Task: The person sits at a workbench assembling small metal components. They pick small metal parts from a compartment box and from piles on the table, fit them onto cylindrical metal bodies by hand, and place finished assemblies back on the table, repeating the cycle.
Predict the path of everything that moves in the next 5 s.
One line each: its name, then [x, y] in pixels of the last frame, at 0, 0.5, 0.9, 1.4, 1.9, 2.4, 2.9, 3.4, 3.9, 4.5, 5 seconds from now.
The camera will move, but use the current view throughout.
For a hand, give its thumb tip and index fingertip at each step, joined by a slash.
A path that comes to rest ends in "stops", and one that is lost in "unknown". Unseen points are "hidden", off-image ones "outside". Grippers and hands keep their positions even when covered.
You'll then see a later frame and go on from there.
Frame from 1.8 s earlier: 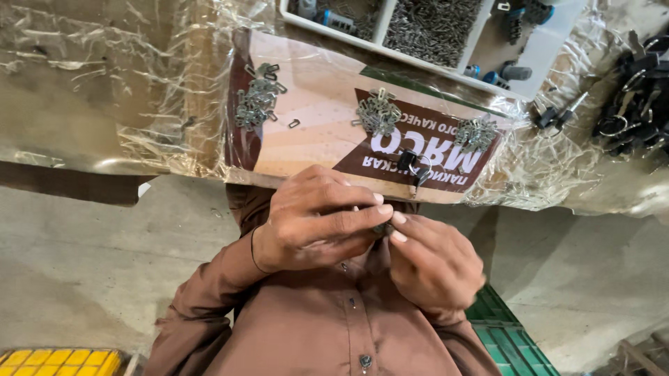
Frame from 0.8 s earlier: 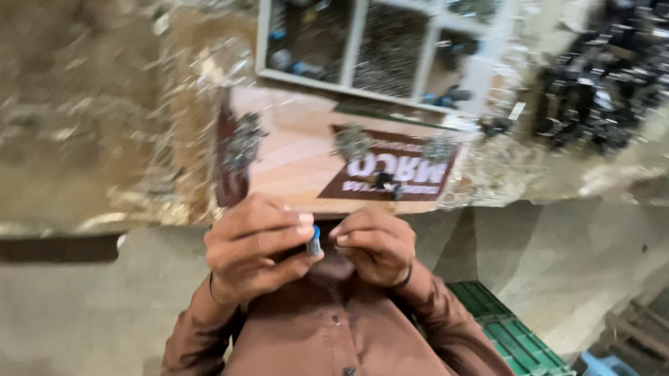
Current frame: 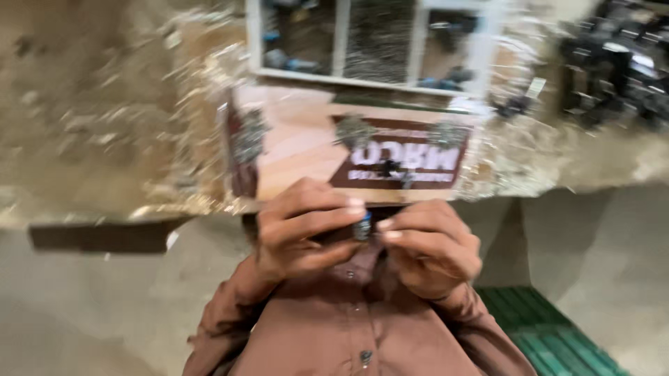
grey lock cylinder with blue cap: [363, 226] [368, 231] [372, 233] [372, 238] [343, 230] [362, 228] [373, 239] [368, 234] [361, 237] [286, 238] [343, 238]
left hand: [354, 240]/[350, 210] [367, 239]/[364, 214] [372, 241]/[370, 217] [371, 248]/[371, 225] [349, 243]/[337, 212] [365, 237]/[357, 208] [370, 248]/[369, 224] [362, 236]/[369, 218] [357, 246]/[355, 228] [296, 254]/[269, 227] [343, 251]/[338, 226]
right hand: [385, 229]/[392, 229] [386, 224]/[385, 227] [384, 228]/[390, 232] [384, 235]/[389, 220] [443, 192]/[454, 176] [430, 218]/[444, 219] [379, 240]/[387, 236] [384, 236]/[387, 233] [370, 236]/[373, 219] [298, 204]/[313, 149] [379, 233]/[391, 234]

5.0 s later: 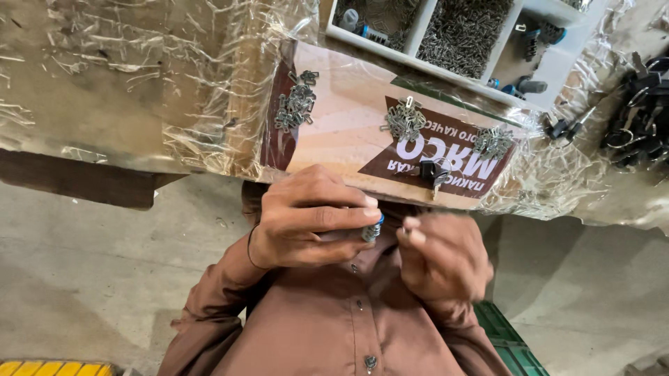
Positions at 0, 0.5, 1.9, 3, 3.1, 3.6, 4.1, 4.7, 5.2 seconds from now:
grey lock cylinder with blue cap: [372, 228] [380, 233] [358, 225] [385, 230] [388, 231] [351, 193] [391, 199] stops
black-headed keys on a ring: [433, 173] [433, 173] [433, 173] [433, 173] [433, 173] [439, 170] [421, 217] [405, 210] [408, 213]
left hand: [366, 241]/[373, 215] [374, 248]/[379, 216] [358, 242]/[356, 208] [379, 243]/[384, 211] [383, 244]/[389, 212] [347, 192]/[351, 178] [380, 203]/[387, 187] [372, 212]/[384, 201] [371, 207]/[395, 190]
right hand: [401, 229]/[417, 233] [386, 231]/[403, 232] [378, 197]/[381, 186] [400, 240]/[405, 219] [400, 235]/[406, 213] [407, 179]/[430, 157] [415, 208]/[432, 196] [395, 212]/[404, 199] [411, 197]/[410, 191]

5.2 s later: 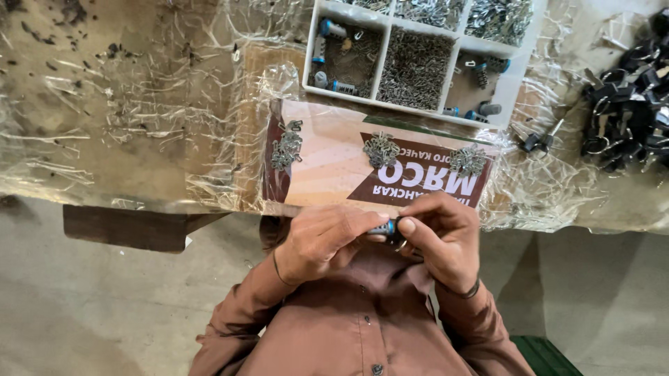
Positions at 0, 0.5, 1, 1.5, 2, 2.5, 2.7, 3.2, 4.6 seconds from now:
grey lock cylinder with blue cap: [482, 75] [482, 75] [482, 75] [482, 75] [479, 72] [417, 131] [402, 115] [392, 63] [406, 72]
black-headed keys on a ring: [538, 142] [529, 146] [522, 148] [519, 146] [531, 143] stops
left hand: [366, 233]/[381, 214] [321, 206]/[322, 184] [338, 196]/[333, 175] [427, 146]/[446, 141] [464, 79]/[481, 80] [407, 148]/[428, 106] [398, 118]/[412, 74] [386, 81]/[398, 32] [406, 87]/[413, 41]
right hand: [407, 222]/[407, 216] [579, 106]/[634, 22] [519, 150]/[535, 136] [522, 131]/[532, 129] [502, 180]/[517, 169] [424, 136]/[430, 124] [416, 119]/[420, 100] [418, 68]/[417, 49] [418, 72]/[417, 69]

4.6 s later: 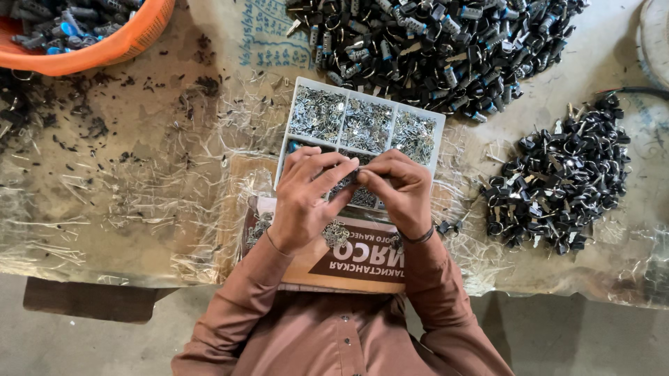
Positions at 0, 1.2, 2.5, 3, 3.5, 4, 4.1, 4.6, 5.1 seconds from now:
grey lock cylinder with blue cap: [352, 178] [351, 172] [356, 176] [361, 179] [364, 181] [366, 181] [370, 183] [364, 177] [360, 176]
left hand: [354, 186]/[355, 159] [356, 186]/[349, 157] [358, 189]/[357, 161] [361, 191]/[364, 160] [362, 192]/[367, 165] [365, 192]/[372, 167] [366, 192]/[371, 167] [363, 189]/[362, 162] [364, 188]/[359, 159]
right hand: [363, 175]/[362, 172] [368, 165]/[373, 160] [379, 178]/[378, 176] [370, 177]/[372, 173] [374, 178]/[374, 173] [372, 180]/[376, 176] [384, 175]/[388, 172] [381, 166]/[386, 160] [375, 171]/[381, 165]

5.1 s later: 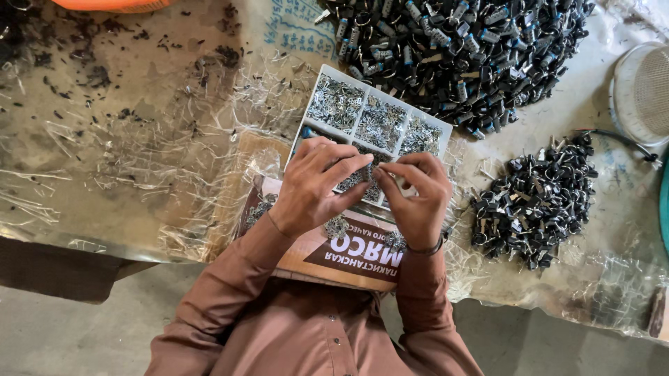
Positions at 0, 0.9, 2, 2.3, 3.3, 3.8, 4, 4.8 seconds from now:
grey lock cylinder with blue cap: [367, 172] [368, 173] [372, 232] [344, 219] [367, 303] [310, 276] [325, 280] [349, 301]
left hand: [368, 185]/[369, 155] [368, 187]/[368, 158] [372, 246]/[378, 216] [346, 239]/[341, 203] [360, 313]/[364, 292] [313, 287]/[304, 262] [327, 295]/[323, 267] [346, 313]/[348, 285]
right hand: [377, 171]/[383, 166] [378, 175]/[378, 173] [375, 235]/[379, 231] [435, 232]/[449, 230] [371, 304]/[357, 289] [327, 293]/[347, 256] [357, 301]/[353, 295] [360, 295]/[366, 299]

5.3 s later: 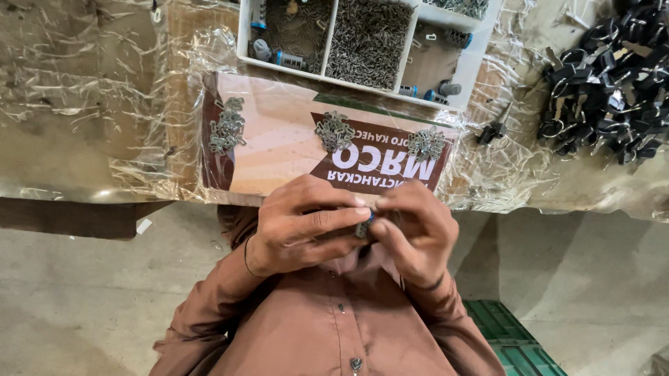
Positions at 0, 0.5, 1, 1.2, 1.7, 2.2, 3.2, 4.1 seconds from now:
grey lock cylinder with blue cap: [364, 225] [323, 213] [361, 228] [360, 224] [360, 219] [366, 227] [240, 209] [310, 216]
small flat metal wafer: hidden hidden hidden hidden [380, 222] [370, 212] hidden hidden
left hand: [361, 235]/[364, 208] [329, 229]/[316, 196] [357, 243]/[357, 210] [358, 239]/[357, 207] [362, 237]/[355, 204] [364, 239]/[362, 213] [255, 222]/[223, 196] [316, 231]/[301, 201]
right hand: [375, 221]/[382, 201] [341, 205]/[358, 158] [367, 246]/[368, 239] [395, 207]/[401, 208] [382, 222]/[390, 218] [374, 229]/[380, 213] [279, 188]/[293, 128] [362, 222]/[363, 220]

